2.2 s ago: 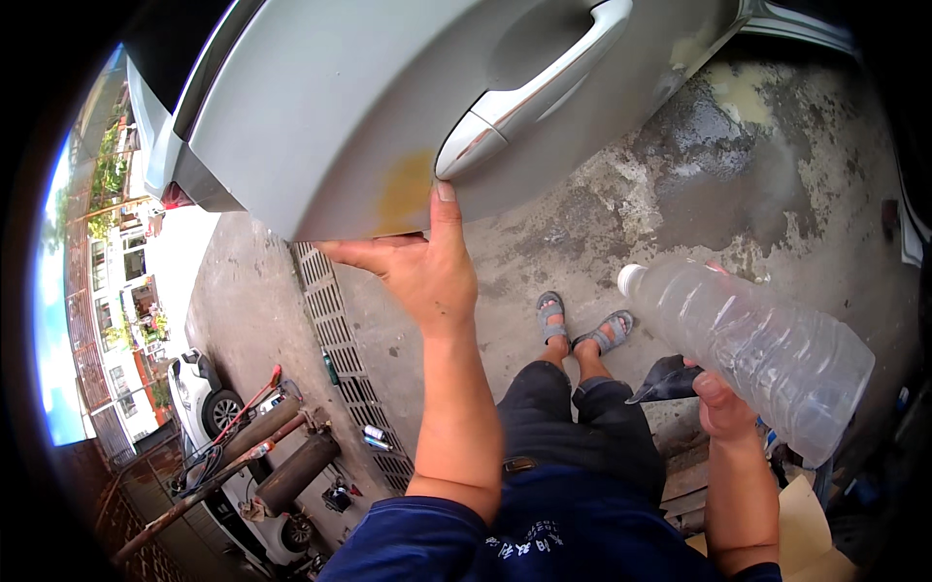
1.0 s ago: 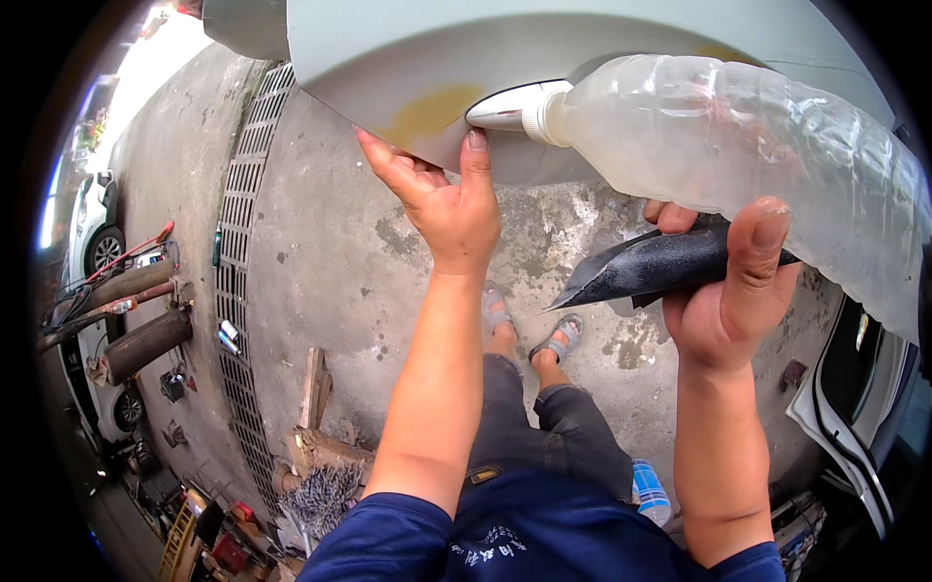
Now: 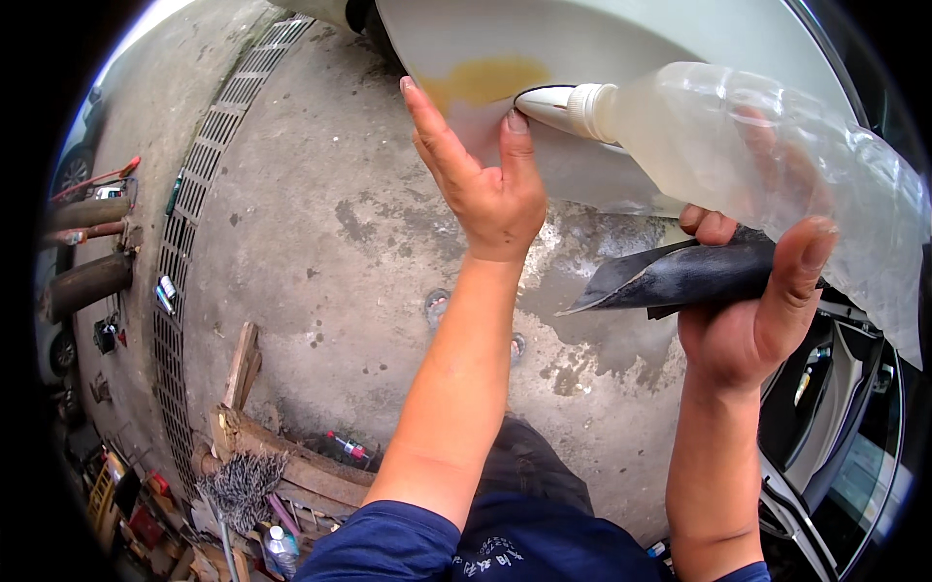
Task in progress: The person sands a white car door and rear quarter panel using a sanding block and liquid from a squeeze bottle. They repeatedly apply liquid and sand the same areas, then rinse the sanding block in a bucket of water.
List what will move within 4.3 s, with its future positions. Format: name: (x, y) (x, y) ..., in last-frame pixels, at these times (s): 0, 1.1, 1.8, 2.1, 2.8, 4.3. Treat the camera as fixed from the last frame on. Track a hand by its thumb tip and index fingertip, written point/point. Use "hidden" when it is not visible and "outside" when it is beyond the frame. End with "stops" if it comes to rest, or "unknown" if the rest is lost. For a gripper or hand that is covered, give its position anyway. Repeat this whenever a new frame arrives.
clear plastic water bottle: (765, 175) (759, 169) (769, 181) (767, 185) (768, 191) (813, 227)
folded black sandpaper: (674, 278) (670, 267) (678, 277) (676, 282) (675, 282) (712, 285)
white rear car door: (612, 51) (612, 50) (615, 49) (615, 48) (616, 48) (651, 47)
left hand: (524, 121)/(404, 88) (523, 119)/(407, 82) (509, 112)/(417, 71) (505, 111)/(417, 70) (504, 108)/(417, 70) (503, 85)/outside
right hand: (837, 243)/(770, 127) (820, 227)/(762, 121) (813, 243)/(765, 132) (807, 247)/(760, 139) (789, 229)/(771, 151) (803, 264)/(797, 173)

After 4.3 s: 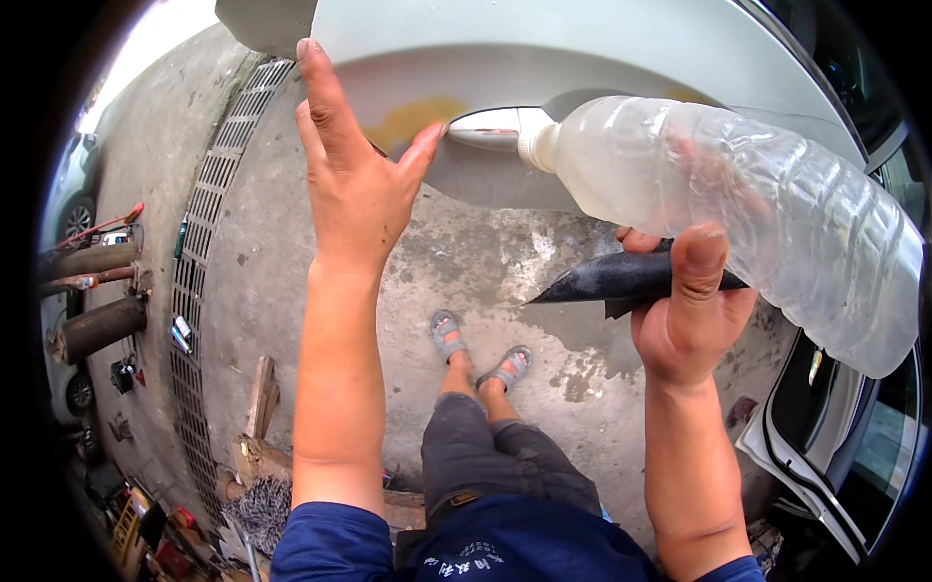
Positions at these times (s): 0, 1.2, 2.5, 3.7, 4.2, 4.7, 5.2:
clear plastic water bottle: (728, 204) (716, 161) (766, 200) (868, 105) (826, 88) (784, 294) (668, 486)
folded black sandpaper: (623, 279) (605, 244) (634, 279) (712, 216) (557, 145) (630, 341) (614, 491)
white rear car door: (561, 65) (504, 54) (570, 59) (451, 27) (569, 19) (680, 37) (680, 37)
left hand: (443, 128)/(313, 48) (435, 138)/(313, 69) (471, 124)/(411, 117) (420, 170)/(425, 93) (381, 168)/(417, 108) (428, 148)/(443, 100) (400, 277)/(401, 258)
right hand: (706, 244)/(713, 153) (704, 190)/(693, 99) (735, 234)/(726, 148) (819, 121)/(766, 17) outside (775, 309)/(752, 266) (680, 498)/(664, 477)

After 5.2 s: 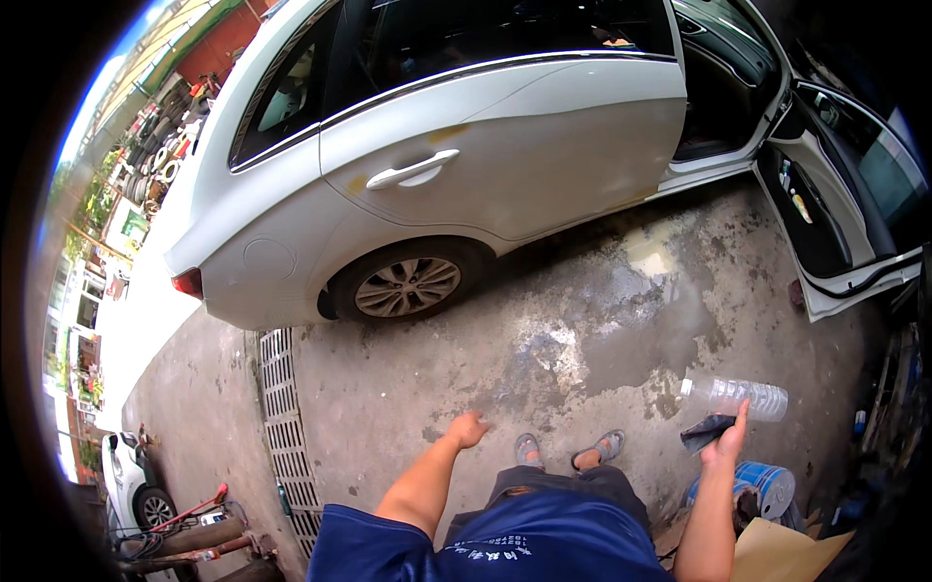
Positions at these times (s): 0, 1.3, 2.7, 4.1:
clear plastic water bottle: (737, 397) (826, 344) (880, 360) (885, 268)
folded black sandpaper: (706, 432) (800, 396) (872, 381) (888, 286)
white front car door: (837, 196) (837, 196) (843, 219) (820, 191)
left hand: (488, 425)/(480, 414) (827, 333)/(830, 320) (892, 287)/(897, 277) (887, 278)/(883, 252)
right hand: (750, 396)/(731, 396) (833, 364)/(816, 363) (885, 357)/(889, 359) (891, 266)/(889, 257)

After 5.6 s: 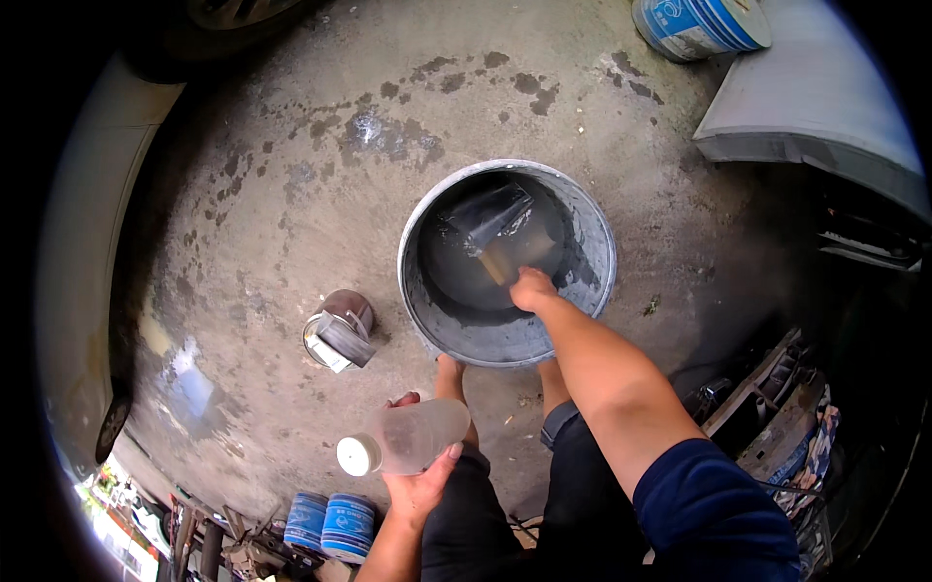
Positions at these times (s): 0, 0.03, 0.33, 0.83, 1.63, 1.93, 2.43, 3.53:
clear plastic water bottle: (412, 436) (415, 434) (426, 423) (439, 404) (520, 236) stops
purple sandpaper sheet: hidden hidden hidden (533, 262) (487, 296) (496, 297) (497, 316) (462, 344)
left hand: (459, 448)/(394, 399) (462, 446)/(396, 398) (479, 438)/(405, 384) (485, 418)/(419, 367) (443, 298)/(482, 281) (431, 309)/(468, 288) (464, 307)/(483, 307) (455, 365)/(442, 349)
right hand: (509, 280)/(517, 273) (508, 283)/(517, 275) (502, 281)/(505, 272) (554, 253)/(550, 255) (503, 374)/(492, 345) (494, 388)/(484, 363) (531, 342)/(535, 302) (477, 243)/(470, 238)

